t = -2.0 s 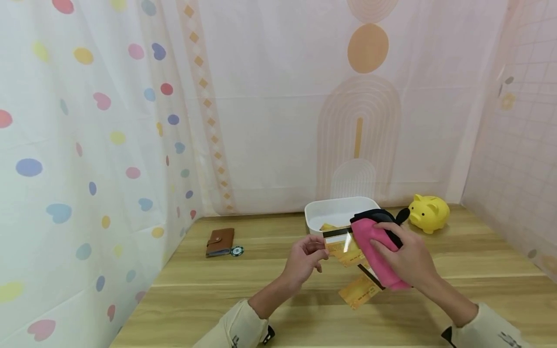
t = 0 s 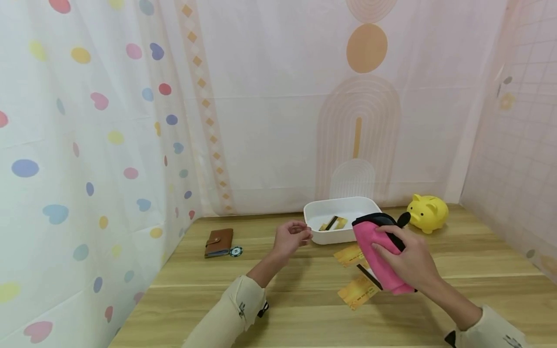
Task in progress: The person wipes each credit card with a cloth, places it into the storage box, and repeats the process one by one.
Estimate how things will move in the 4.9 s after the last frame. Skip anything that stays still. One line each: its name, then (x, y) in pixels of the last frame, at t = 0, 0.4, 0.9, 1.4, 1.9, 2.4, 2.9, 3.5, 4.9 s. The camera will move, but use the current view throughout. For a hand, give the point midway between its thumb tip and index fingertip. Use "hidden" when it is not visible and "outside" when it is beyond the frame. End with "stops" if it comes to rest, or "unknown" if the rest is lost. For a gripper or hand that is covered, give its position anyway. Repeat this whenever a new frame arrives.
pink and black cloth: (381, 251) (383, 252) (389, 255) (398, 258) (394, 257) (395, 258) (393, 256) (388, 260) (376, 269)
gold credit card: (358, 292) (358, 292) (358, 292) (358, 292) (359, 291) (349, 287) (349, 286) (347, 287) (344, 264)
left hand: (296, 228) (310, 242) (329, 268) (337, 283) (332, 287) (319, 275) (323, 284) (321, 286) (321, 263)
right hand: (361, 238) (363, 239) (368, 241) (375, 243) (371, 243) (372, 243) (370, 241) (365, 246) (353, 254)

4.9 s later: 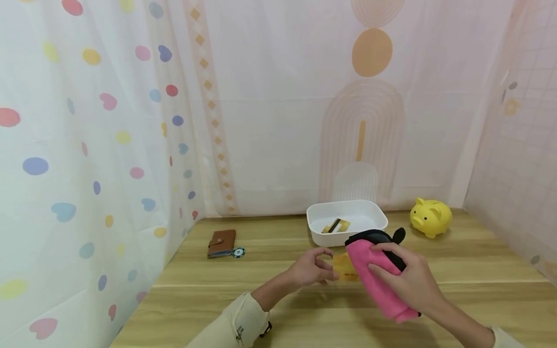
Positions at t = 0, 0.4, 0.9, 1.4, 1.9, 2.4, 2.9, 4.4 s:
pink and black cloth: (379, 272) (376, 273) (373, 273) (372, 272) (372, 268) (376, 267) (380, 265) (392, 259)
gold credit card: (347, 267) (346, 265) (344, 265) (341, 261) (343, 262) (346, 259) (347, 256) (348, 250)
left hand: (324, 265) (327, 263) (333, 260) (334, 260) (332, 256) (329, 256) (326, 256) (317, 249)
right hand: (356, 257) (353, 257) (351, 259) (350, 259) (352, 256) (356, 254) (359, 252) (371, 244)

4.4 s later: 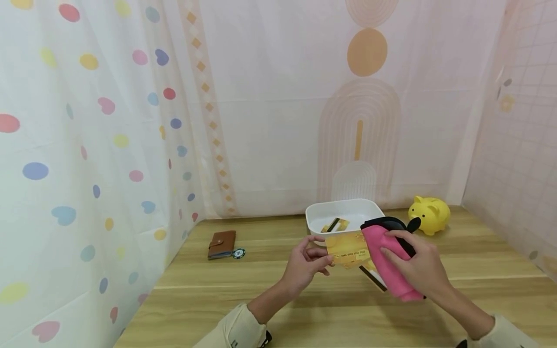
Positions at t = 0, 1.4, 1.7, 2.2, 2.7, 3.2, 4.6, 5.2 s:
pink and black cloth: (391, 257) (390, 260) (392, 257) (378, 258) (361, 259) (359, 259) (377, 253) (380, 252)
gold credit card: (346, 248) (344, 250) (342, 240) (341, 242) (335, 250) hidden (342, 242) (331, 229)
left hand: (316, 248) (315, 248) (315, 249) (319, 250) (325, 253) (325, 255) (316, 250) (305, 236)
right hand: (370, 243) (369, 245) (371, 243) (357, 245) (340, 248) (341, 247) (356, 239) (359, 239)

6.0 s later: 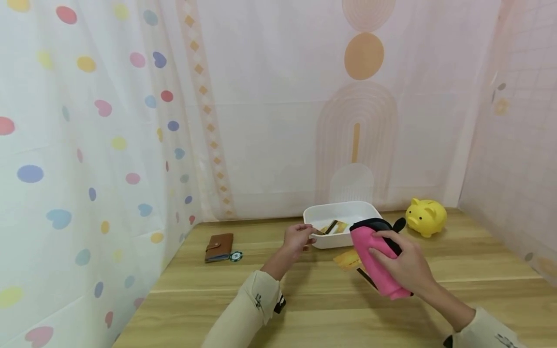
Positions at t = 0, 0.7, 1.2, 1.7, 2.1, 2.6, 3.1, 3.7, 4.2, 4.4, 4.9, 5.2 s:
pink and black cloth: (379, 256) (386, 257) (386, 259) (390, 258) (391, 257) (395, 257) (396, 258) (393, 259) (391, 260) (392, 260) (390, 261) (386, 264)
gold credit card: (317, 231) (330, 227) stops
gold credit card: (349, 260) (349, 260) (349, 260) (349, 260) (349, 260) (353, 259) (349, 263) (344, 270) (344, 270) (344, 271) (342, 270) (340, 267)
left hand: (302, 227) (301, 236) (306, 230) (316, 237) (328, 253) (330, 262) (323, 268) (317, 268) (317, 271) (316, 270) (315, 268) (313, 262)
right hand: (358, 243) (364, 242) (365, 244) (369, 243) (370, 242) (373, 241) (373, 242) (372, 244) (370, 244) (370, 245) (368, 245) (365, 248)

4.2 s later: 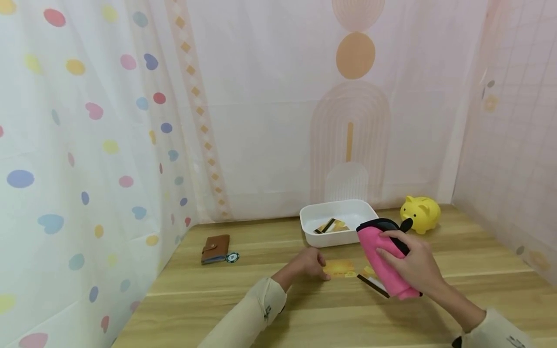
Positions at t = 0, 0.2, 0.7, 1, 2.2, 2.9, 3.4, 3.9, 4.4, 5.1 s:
pink and black cloth: (386, 257) (386, 257) (384, 259) (380, 261) (365, 263) (358, 261) (367, 257) (377, 255) (380, 254) (383, 257)
gold credit card: (339, 269) (339, 269) (337, 268) (335, 266) (335, 251) (333, 253) (338, 247) (339, 244) stops
left hand: (313, 270) (312, 269) (311, 267) (309, 262) (322, 251) (322, 249) (319, 249) (315, 246) (310, 243) (310, 244)
right hand: (365, 242) (364, 242) (363, 243) (359, 246) (344, 250) (338, 249) (348, 245) (356, 241) stops

